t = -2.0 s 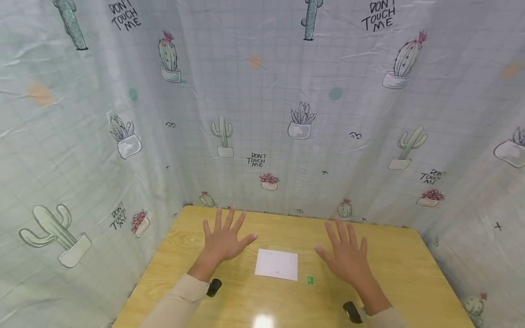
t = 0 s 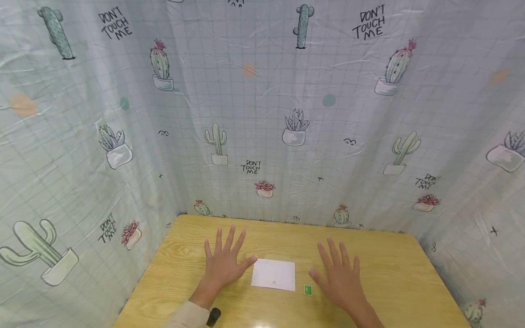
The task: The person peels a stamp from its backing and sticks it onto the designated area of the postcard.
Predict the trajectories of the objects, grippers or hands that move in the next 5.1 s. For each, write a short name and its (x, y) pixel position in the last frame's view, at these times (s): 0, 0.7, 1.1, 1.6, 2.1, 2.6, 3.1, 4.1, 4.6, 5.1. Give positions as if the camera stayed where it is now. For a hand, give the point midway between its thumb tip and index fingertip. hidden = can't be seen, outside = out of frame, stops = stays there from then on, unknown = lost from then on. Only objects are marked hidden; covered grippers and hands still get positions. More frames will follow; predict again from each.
right hand: (313, 258) (313, 265) (311, 267) (312, 270) (310, 273) (310, 279) (309, 284) (306, 291) stops

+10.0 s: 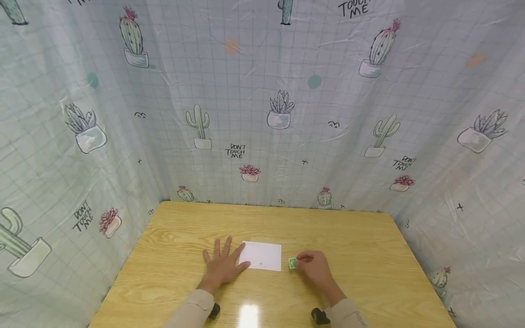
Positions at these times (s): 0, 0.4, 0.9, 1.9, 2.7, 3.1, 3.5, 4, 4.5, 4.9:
small green stamp: (292, 263) (294, 259) (295, 255) (293, 253) (293, 255) (293, 256) (293, 256) (292, 257) (291, 258) (289, 252)
right hand: (294, 263) (295, 257) (295, 253) (294, 251) (293, 254) (294, 254) (293, 254) (291, 257) (289, 259) (289, 255)

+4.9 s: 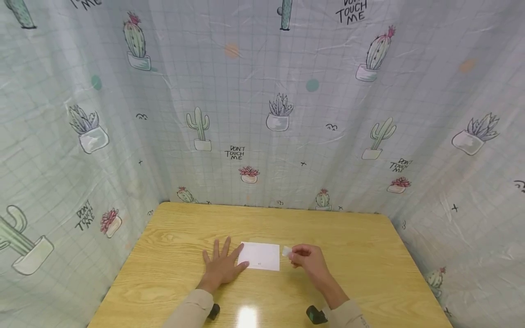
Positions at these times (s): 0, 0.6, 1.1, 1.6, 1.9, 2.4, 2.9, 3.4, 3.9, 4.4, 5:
small green stamp: (287, 251) (282, 248) (277, 245) (273, 245) (271, 246) (270, 245) (273, 245) (270, 245) stops
left hand: (243, 254) (242, 253) (247, 251) (250, 245) (253, 239) (262, 243) stops
right hand: (287, 255) (283, 250) (278, 247) (274, 247) (272, 247) (271, 246) (273, 244) (270, 248) stops

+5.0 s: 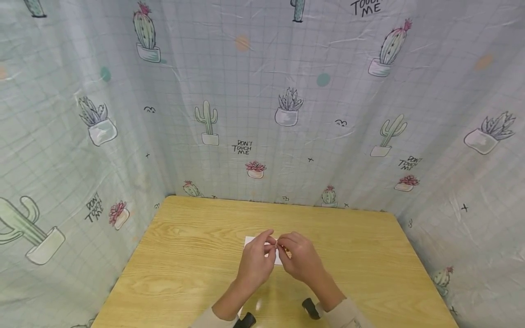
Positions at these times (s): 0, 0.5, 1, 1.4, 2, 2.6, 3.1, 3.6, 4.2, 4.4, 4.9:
left hand: (273, 240) (275, 240) (274, 240) (273, 244) stops
right hand: (275, 248) (276, 248) (275, 248) (274, 249) (275, 250) (275, 251) (276, 252) (276, 252) (280, 252) (281, 251) (288, 248)

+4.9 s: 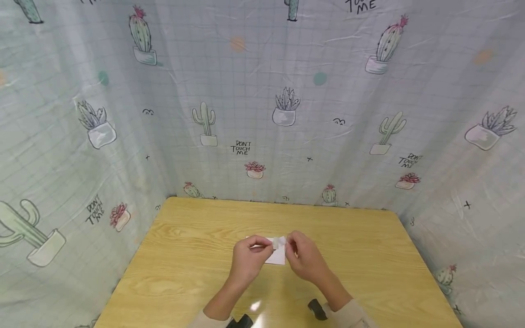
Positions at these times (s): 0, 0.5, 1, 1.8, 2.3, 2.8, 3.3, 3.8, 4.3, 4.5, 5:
small white stamp backing paper: (282, 241) (289, 242) (302, 247) (290, 280) stops
right hand: (286, 248) (292, 249) (302, 252) (288, 248) (273, 249) (274, 251) (275, 249) (278, 252) (277, 245) (278, 243) (277, 241)

